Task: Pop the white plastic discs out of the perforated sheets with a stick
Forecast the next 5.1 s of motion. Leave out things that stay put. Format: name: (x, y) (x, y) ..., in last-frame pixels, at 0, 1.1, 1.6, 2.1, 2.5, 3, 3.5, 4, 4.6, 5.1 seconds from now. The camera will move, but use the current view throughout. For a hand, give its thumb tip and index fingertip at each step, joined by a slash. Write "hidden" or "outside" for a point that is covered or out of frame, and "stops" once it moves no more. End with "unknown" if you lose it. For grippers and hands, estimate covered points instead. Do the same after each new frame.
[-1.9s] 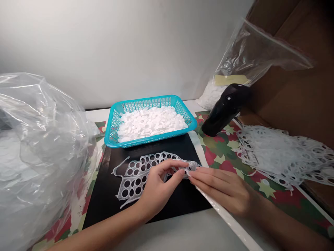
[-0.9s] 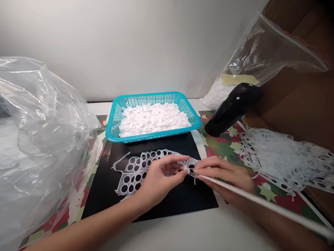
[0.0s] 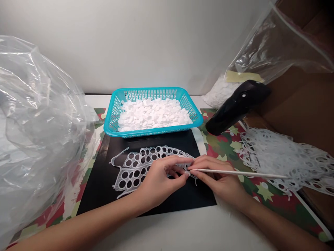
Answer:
long white stick tool: (240, 174) (240, 172) (244, 183) (247, 186) (248, 167) (247, 151) (245, 146) (243, 147) (234, 149) (232, 157)
mostly emptied perforated plastic sheet: (161, 167) (161, 167) (164, 165) (168, 167) (168, 165) (173, 162) (166, 170) (163, 172) (160, 170) (163, 166)
small white plastic disc: (187, 174) (186, 174) (186, 179) (179, 198) (183, 196) (185, 186) (192, 176) (192, 177) hidden hidden
left hand: (188, 174)/(195, 163) (187, 175)/(196, 163) (186, 185)/(195, 160) (180, 203)/(193, 160) (185, 202)/(194, 159) (185, 188)/(192, 153) (186, 178)/(187, 168) (187, 178)/(191, 179) (164, 135)/(167, 134) (193, 163)/(184, 168)
right hand: (194, 171)/(191, 174) (194, 170)/(191, 173) (197, 177)/(190, 178) (199, 175)/(191, 178) (202, 168)/(198, 170) (209, 153)/(206, 159) (211, 149)/(207, 152) (211, 151)/(205, 155) (209, 153)/(205, 159) (201, 164)/(196, 168)

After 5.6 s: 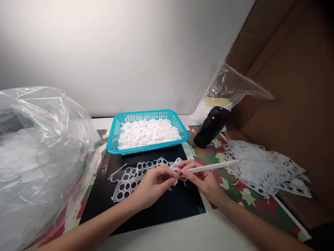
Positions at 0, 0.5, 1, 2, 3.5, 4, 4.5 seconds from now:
long white stick tool: (211, 167) (212, 177) (206, 179) (218, 176) (190, 201) stops
left hand: (182, 180)/(180, 182) (180, 180)/(180, 172) (179, 184)/(182, 175) (176, 178)/(178, 168) (178, 183)/(183, 170) (178, 184)/(183, 170) (178, 181)/(173, 181)
right hand: (185, 170)/(182, 176) (181, 177)/(180, 181) (178, 180)/(179, 188) (195, 163)/(188, 162) (182, 174)/(183, 179) (186, 176)/(184, 180) (182, 176)/(180, 181)

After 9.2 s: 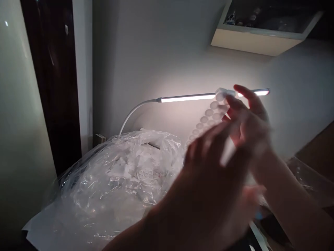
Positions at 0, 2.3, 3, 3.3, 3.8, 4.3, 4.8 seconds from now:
long white stick tool: hidden hidden (252, 248) outside outside (252, 249) outside
perforated plastic strip filled with white discs: (208, 120) (214, 250) (214, 244) (214, 245) (213, 244) stops
left hand: (255, 187)/(256, 143) outside outside outside stops

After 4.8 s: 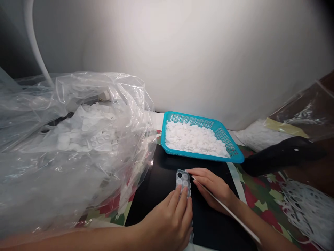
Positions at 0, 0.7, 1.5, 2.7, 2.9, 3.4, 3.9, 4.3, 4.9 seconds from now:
long white stick tool: (227, 210) (229, 209) (224, 218) (225, 220) (225, 220) (223, 218) (232, 218) stops
right hand: (198, 183)/(190, 181) (198, 189)/(191, 190) (198, 187)/(188, 185) (191, 196)/(185, 195) (190, 195)/(184, 195) (193, 185)/(184, 184) (200, 191)/(193, 189) (197, 195)/(190, 196) (195, 195)/(189, 195)

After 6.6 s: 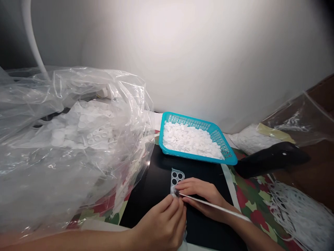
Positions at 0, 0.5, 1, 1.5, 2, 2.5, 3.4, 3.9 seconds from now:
long white stick tool: (214, 206) (215, 205) (215, 204) (215, 212) (223, 203) (227, 224) (240, 214) (224, 223)
left hand: (185, 222)/(187, 210) (187, 235)/(188, 215) (192, 243)/(187, 204) stops
right hand: (186, 200)/(180, 197) (188, 192)/(182, 186) (189, 193)/(183, 189) (185, 194)/(177, 190) (198, 176)/(192, 169) (196, 197)/(187, 192) (203, 188)/(196, 183) (193, 197)/(184, 192)

